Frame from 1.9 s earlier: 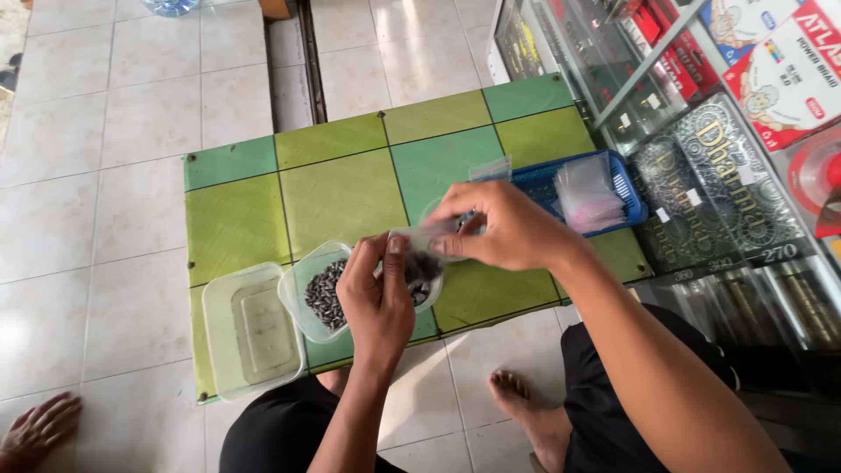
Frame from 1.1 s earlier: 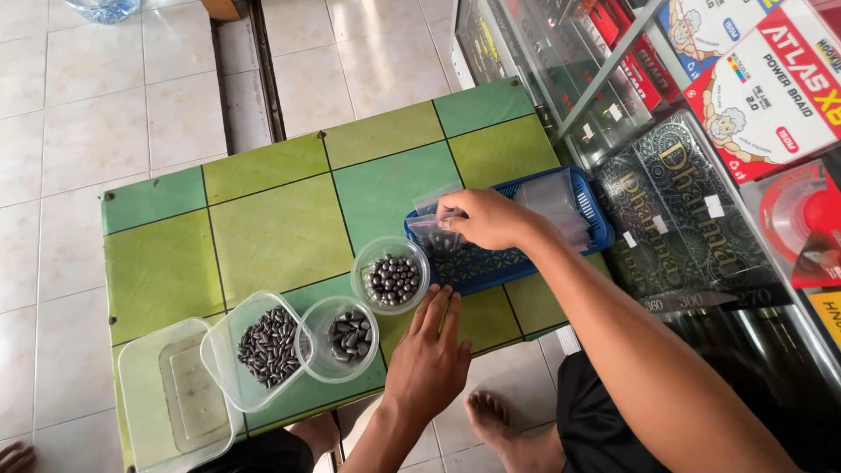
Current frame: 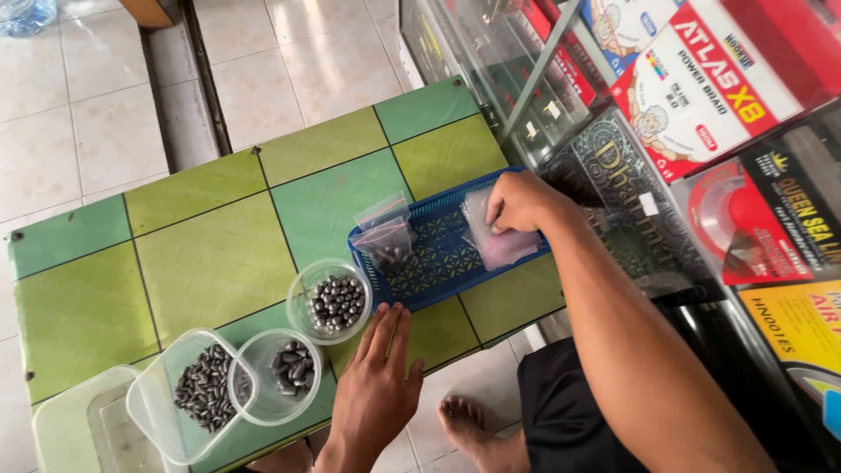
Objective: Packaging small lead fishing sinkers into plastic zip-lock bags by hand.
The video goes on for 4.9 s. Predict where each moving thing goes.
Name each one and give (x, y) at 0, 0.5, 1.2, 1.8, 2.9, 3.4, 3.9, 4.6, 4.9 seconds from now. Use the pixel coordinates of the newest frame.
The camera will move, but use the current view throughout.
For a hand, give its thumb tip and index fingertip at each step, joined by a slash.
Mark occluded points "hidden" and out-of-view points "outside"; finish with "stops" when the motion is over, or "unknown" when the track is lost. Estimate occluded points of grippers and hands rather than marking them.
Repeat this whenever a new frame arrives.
small clear zip-lock bag: (484, 221) (477, 211) (319, 324) (206, 369) (178, 401) (177, 426) (162, 433) (124, 400) (132, 404)
left hand: (418, 361)/(406, 314) (423, 357)/(413, 314) (307, 329)/(299, 314) (210, 375)/(194, 370) (224, 414)/(147, 369) (204, 436)/(134, 400) (202, 422)/(147, 401) (123, 406)/(146, 372) (134, 409)/(153, 383)
right hand: (495, 232)/(488, 228) (480, 227)/(481, 230) (331, 310)/(322, 297) (221, 362)/(199, 342) (175, 441)/(173, 421) (190, 453)/(171, 438) outside/(149, 453) (282, 370)/(290, 357) (297, 356)/(310, 358)

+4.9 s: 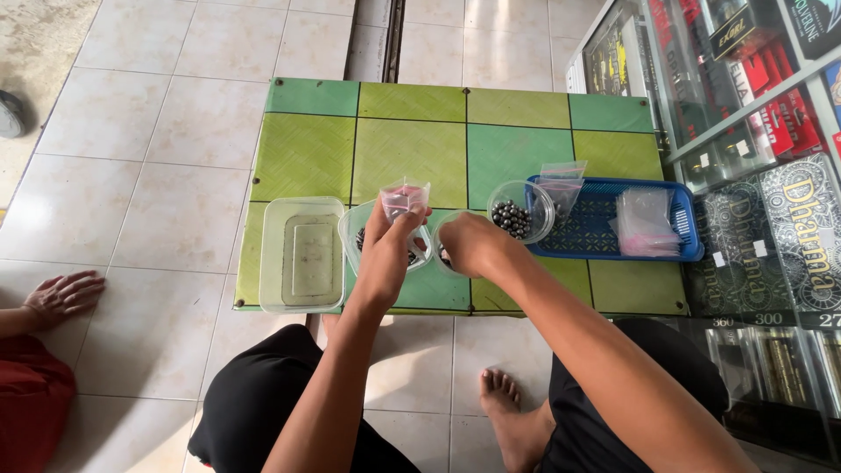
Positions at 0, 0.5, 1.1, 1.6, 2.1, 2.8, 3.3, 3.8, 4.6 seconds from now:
small clear zip-lock bag: (405, 208) (410, 215) (420, 219) (419, 226) (420, 224) (419, 224) (397, 218) (399, 222) (428, 221)
left hand: (419, 207)/(421, 200) (431, 211)/(424, 208) (439, 238)/(427, 218) (442, 232)/(429, 219) (437, 238)/(424, 221) (441, 234)/(426, 216) (422, 223)/(413, 206) (417, 225)/(413, 200) (444, 227)/(439, 218)
right hand: (453, 253)/(465, 258) (453, 264)/(455, 264) (457, 250)/(449, 244) (469, 188)/(460, 184) (452, 252)/(453, 254) (454, 198)/(446, 188) (453, 251)/(456, 255) (447, 250)/(452, 253) (446, 221)/(436, 205)

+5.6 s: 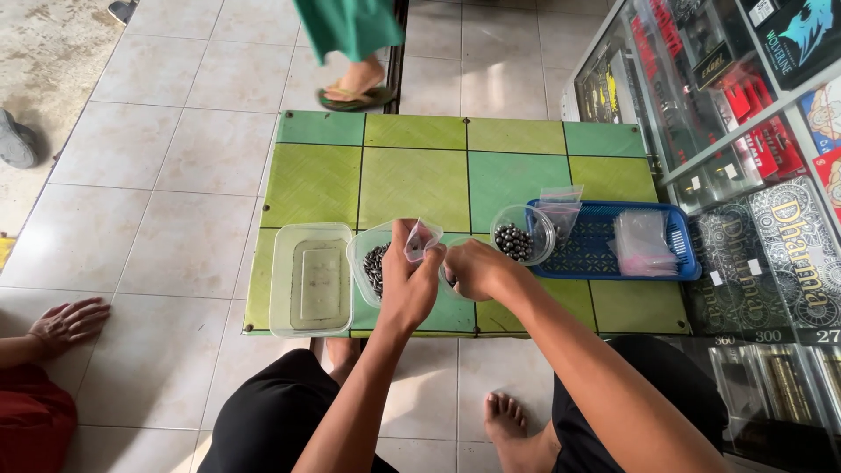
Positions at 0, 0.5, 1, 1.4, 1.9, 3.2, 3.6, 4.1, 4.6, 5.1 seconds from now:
right hand: (460, 287)/(456, 285) (454, 234)/(453, 226) (464, 239)/(457, 244) (451, 285)/(454, 283) (458, 278)/(465, 285) (477, 208)/(466, 196) (468, 233)/(457, 227) (454, 287)/(456, 282) (461, 288)/(458, 282) (461, 286)/(456, 283)

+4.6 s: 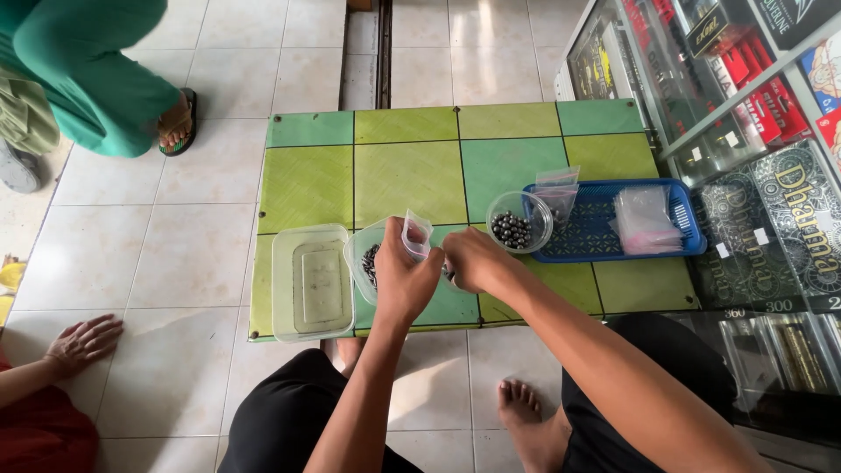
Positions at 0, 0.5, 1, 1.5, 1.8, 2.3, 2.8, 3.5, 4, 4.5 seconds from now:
right hand: (462, 278)/(458, 273) (461, 276)/(456, 274) (467, 223)/(450, 206) (455, 254)/(451, 256) (450, 271)/(454, 269) (436, 228)/(425, 217) (457, 275)/(454, 270) (454, 275)/(452, 279) (451, 225)/(439, 211) (453, 271)/(456, 271)

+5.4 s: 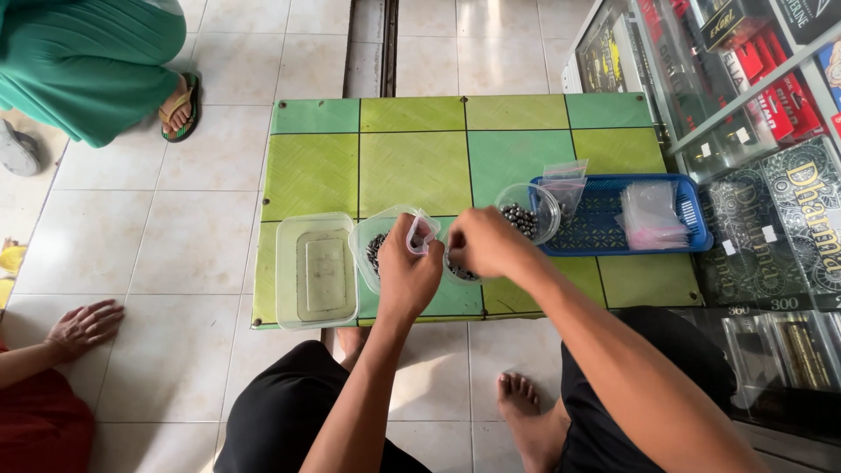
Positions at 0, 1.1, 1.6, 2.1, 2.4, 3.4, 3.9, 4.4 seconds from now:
right hand: (449, 254)/(460, 266) (457, 269)/(454, 269) (461, 208)/(448, 203) (464, 243)/(454, 255) (456, 271)/(452, 269) (446, 218)/(439, 204) (464, 261)/(463, 259) (466, 270)/(464, 262)

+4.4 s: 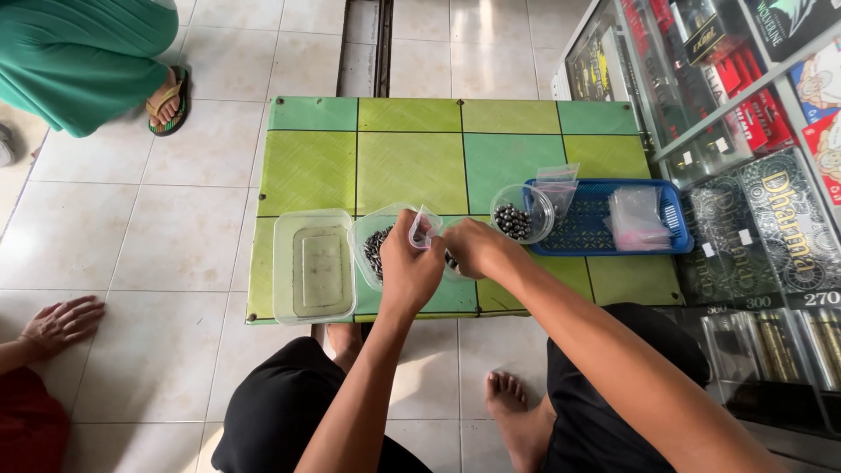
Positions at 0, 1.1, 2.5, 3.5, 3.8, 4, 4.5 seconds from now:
small clear zip-lock bag: (424, 229) (420, 232) (398, 232) (421, 235) (415, 231) (407, 227) (421, 233)
left hand: (434, 243)/(427, 237) (433, 249)/(425, 239) (400, 236)/(408, 218) (426, 247)/(417, 235) (427, 244)/(417, 238) (424, 241)/(415, 236) (433, 246)/(426, 240)
right hand: (462, 266)/(459, 258) (466, 260)/(461, 257) (460, 259)/(455, 256) (458, 219)/(442, 207) (463, 208)/(456, 202) (464, 255)/(466, 260) (454, 262)/(460, 264)

